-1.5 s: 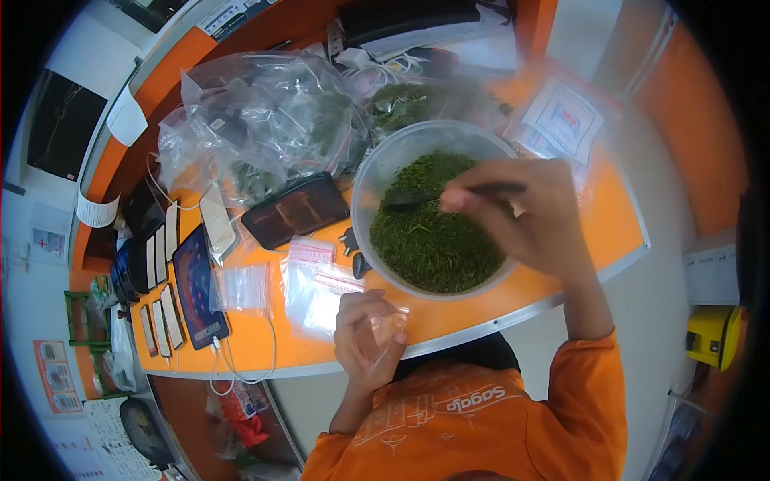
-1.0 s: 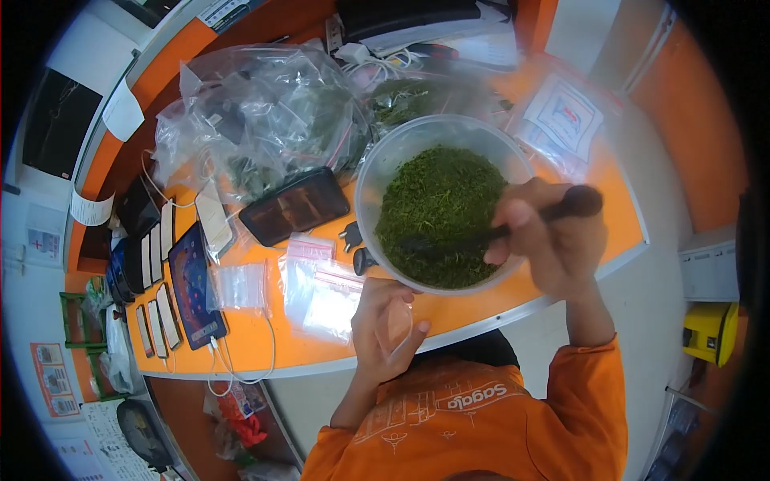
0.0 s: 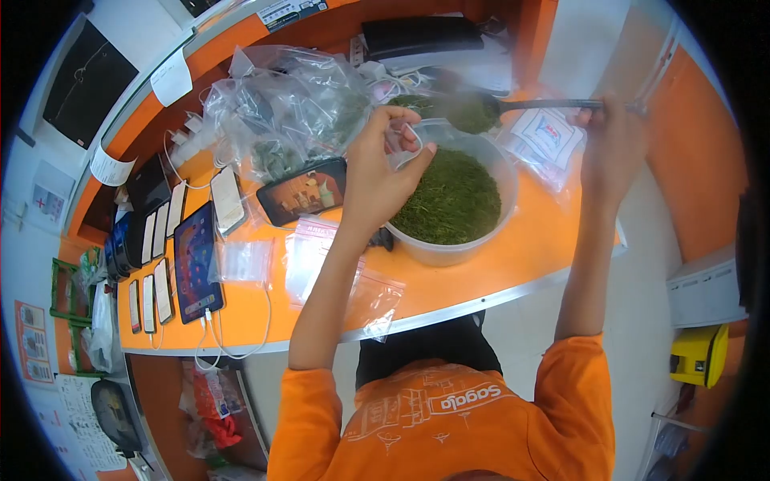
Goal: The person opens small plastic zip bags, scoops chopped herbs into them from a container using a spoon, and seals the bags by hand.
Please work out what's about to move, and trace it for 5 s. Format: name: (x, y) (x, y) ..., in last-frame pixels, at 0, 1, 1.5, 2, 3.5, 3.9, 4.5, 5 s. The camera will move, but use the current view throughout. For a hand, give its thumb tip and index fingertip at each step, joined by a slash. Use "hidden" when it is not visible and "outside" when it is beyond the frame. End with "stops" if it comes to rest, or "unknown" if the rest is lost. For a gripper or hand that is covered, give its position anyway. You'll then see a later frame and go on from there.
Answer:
long black spoon: (535, 105) (521, 137) (530, 146) (486, 172) stops
small clear zip bag: (403, 144) (427, 141) (424, 138) (442, 171) (431, 162) (445, 155) (458, 154) (455, 155)
left hand: (433, 149)/(417, 121) (467, 159)/(457, 120) (452, 156)/(451, 121) (454, 201)/(477, 161) (410, 170)/(422, 166) (422, 151)/(440, 128) (454, 164)/(450, 145) (441, 149)/(436, 138)
right hand: (606, 93)/(590, 104) (552, 149)/(541, 149) (566, 120)/(555, 127) (466, 180)/(458, 170) (458, 173)/(442, 152) (483, 184)/(481, 176) (478, 164)/(486, 159) (480, 171)/(491, 172)

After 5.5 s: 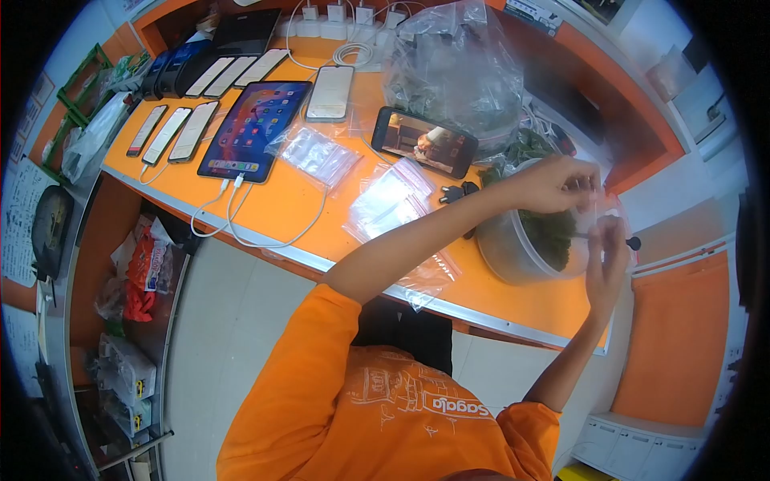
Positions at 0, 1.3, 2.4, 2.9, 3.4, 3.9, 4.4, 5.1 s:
small clear zip bag: (592, 210) (591, 179) hidden hidden hidden hidden hidden hidden
small clear zip bag: hidden hidden hidden (386, 204) (409, 238) (415, 249) (421, 256) (395, 270)
left hand: (593, 205)/(588, 198) (602, 157)/(597, 147) (395, 222)/(383, 204) (380, 181)/(382, 162) (385, 223)/(391, 219) (391, 227)/(381, 216) (409, 290)/(400, 281) (392, 305)/(378, 297)
right hand: (597, 226)/(598, 232) (595, 235)/(594, 242) (562, 233)/(563, 217) (568, 225)/(578, 208) (457, 248)/(460, 226) (441, 266)/(446, 266) (409, 288)/(419, 288) (398, 302)/(400, 308)

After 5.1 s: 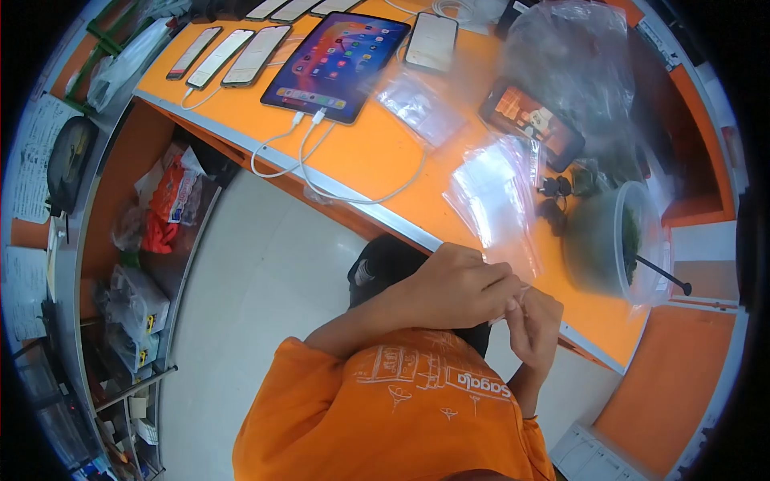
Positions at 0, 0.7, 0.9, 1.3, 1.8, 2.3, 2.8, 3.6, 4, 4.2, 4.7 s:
long black spoon: (653, 268) (653, 268) (653, 268) (653, 268) (653, 268) (638, 282) (646, 279) (698, 276) (691, 284) (674, 278) (686, 288)
small clear zip bag: (515, 265) (536, 265) (557, 254) (590, 284) (602, 277) (594, 253) (593, 259) (661, 217) (658, 216) (656, 215) (648, 232)
left hand: (505, 302)/(496, 292) (536, 255)/(526, 255) (537, 260)/(535, 276) (579, 298)/(589, 297) (606, 295)/(612, 254) (597, 260)/(610, 238) (599, 264)/(606, 240) (663, 235)/(670, 214) (660, 237)/(662, 203) (656, 237)/(660, 201) (662, 257)/(668, 232)
right hand: (508, 299)/(509, 305) (534, 299)/(543, 298) (544, 281)/(557, 284) (593, 298)/(618, 285) (681, 293)/(685, 298) (667, 295)/(661, 292) (690, 291)/(670, 284) (722, 334)/(715, 316) (714, 330)/(709, 314) (686, 327)/(694, 316) (695, 355)/(698, 332)

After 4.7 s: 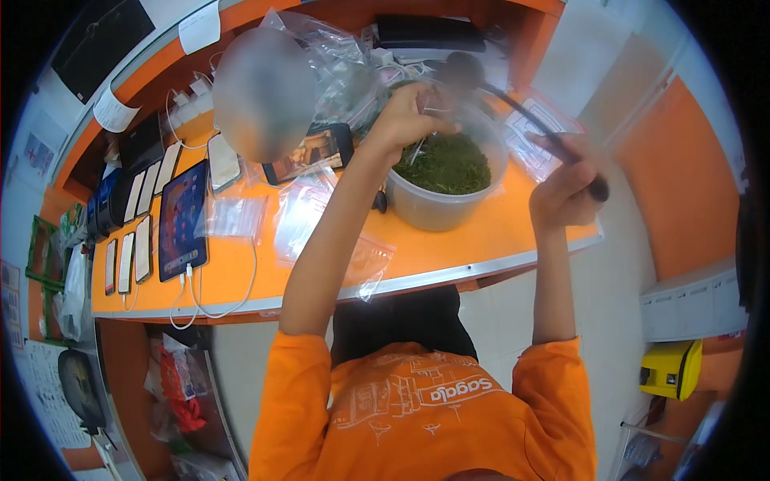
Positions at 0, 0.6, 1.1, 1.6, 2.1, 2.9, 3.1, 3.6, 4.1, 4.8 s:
long black spoon: (529, 117) (482, 143) stops
small clear zip bag: (426, 130) (470, 127) (460, 125) (453, 141) (459, 158) (460, 151) (452, 149) (456, 146) (457, 133) (440, 138)
left hand: (461, 130)/(454, 103) (460, 149)/(478, 108) (454, 157)/(457, 119) (435, 129)/(432, 118) (416, 153)/(419, 138) (427, 146)/(420, 135) (424, 142)/(415, 130) (411, 133)/(400, 117) (414, 138)/(406, 126) (408, 117)/(406, 115)
right hand: (580, 160)/(565, 135) (482, 140)/(469, 122) (482, 139)/(473, 135) (471, 138)/(483, 134) (460, 143)/(450, 127) (449, 126)/(439, 110) (445, 128)/(447, 113) (449, 127)/(465, 128) (461, 103)/(463, 80) (456, 131)/(461, 131)

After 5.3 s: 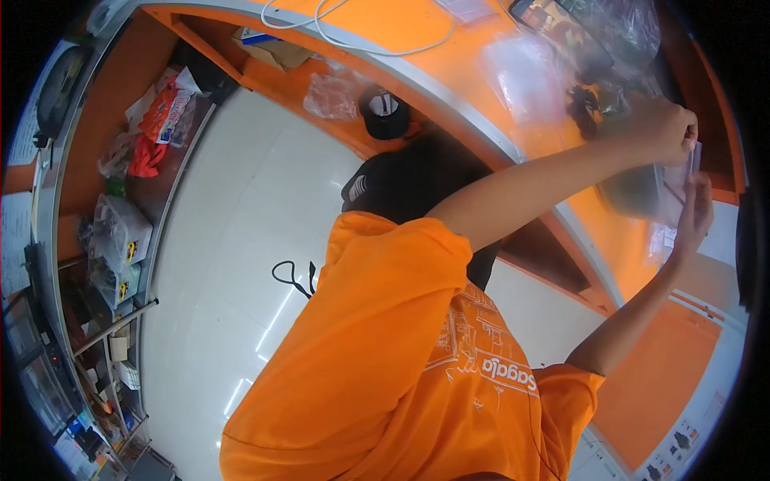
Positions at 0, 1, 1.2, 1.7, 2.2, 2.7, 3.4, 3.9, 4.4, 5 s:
small clear zip bag: (681, 171) (692, 169) (705, 152) (676, 108) hidden hidden hidden hidden hidden hidden
small clear zip bag: hidden hidden hidden hidden (539, 96) (590, 122) (577, 146) (564, 134) (562, 116) (594, 138)
left hand: (684, 149)/(686, 144) (696, 152)/(698, 147) (713, 131)/(709, 116) (694, 116)/(695, 100) (540, 89)/(535, 72) (562, 85)/(570, 80) (575, 155)/(576, 141) (545, 135)/(544, 132) (556, 100)/(556, 93) (578, 134)/(582, 139)
right hand: (688, 179)/(687, 178) (697, 180)/(698, 182) (696, 199)/(700, 200) (684, 190)/(689, 170) (693, 191)/(706, 175) (607, 147)/(615, 130) (568, 159)/(574, 158) (563, 148)/(570, 156) (558, 155)/(574, 158) (592, 143)/(614, 145)

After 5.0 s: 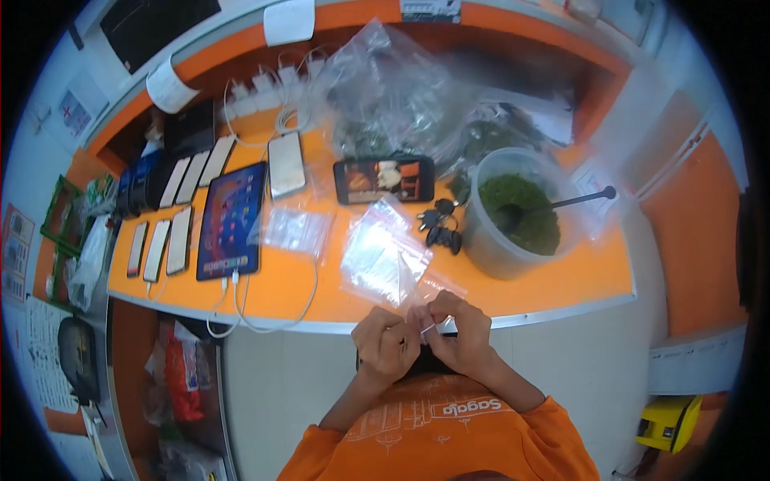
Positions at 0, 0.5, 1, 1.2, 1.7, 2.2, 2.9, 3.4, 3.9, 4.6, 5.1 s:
long black spoon: (559, 204) (559, 204) (559, 204) (559, 204) (559, 204) (559, 204) (563, 196) (541, 242) (561, 223) (577, 223) (643, 173)
small clear zip bag: (417, 313) (490, 330) hidden hidden hidden (470, 368) (435, 285) (468, 272) (458, 269) (473, 214) (538, 151)
left hand: (410, 314)/(405, 329) (472, 307)/(467, 316) (589, 334)/(595, 338) (592, 345)/(600, 347) (582, 339)/(589, 338) (453, 355)/(446, 356) (457, 292)/(437, 264) (480, 286)/(473, 256) (472, 279)/(464, 249) (497, 216)/(489, 181) (551, 167)/(550, 140)
right hand: (419, 318)/(431, 308) (512, 330)/(521, 324) (557, 319)/(565, 299) (583, 338)/(593, 317) (568, 331)/(597, 309) (482, 390)/(501, 353) (589, 190)/(590, 182) (559, 232)/(560, 225) (603, 195)/(584, 206) (630, 215)/(604, 217) (701, 196)/(682, 188)

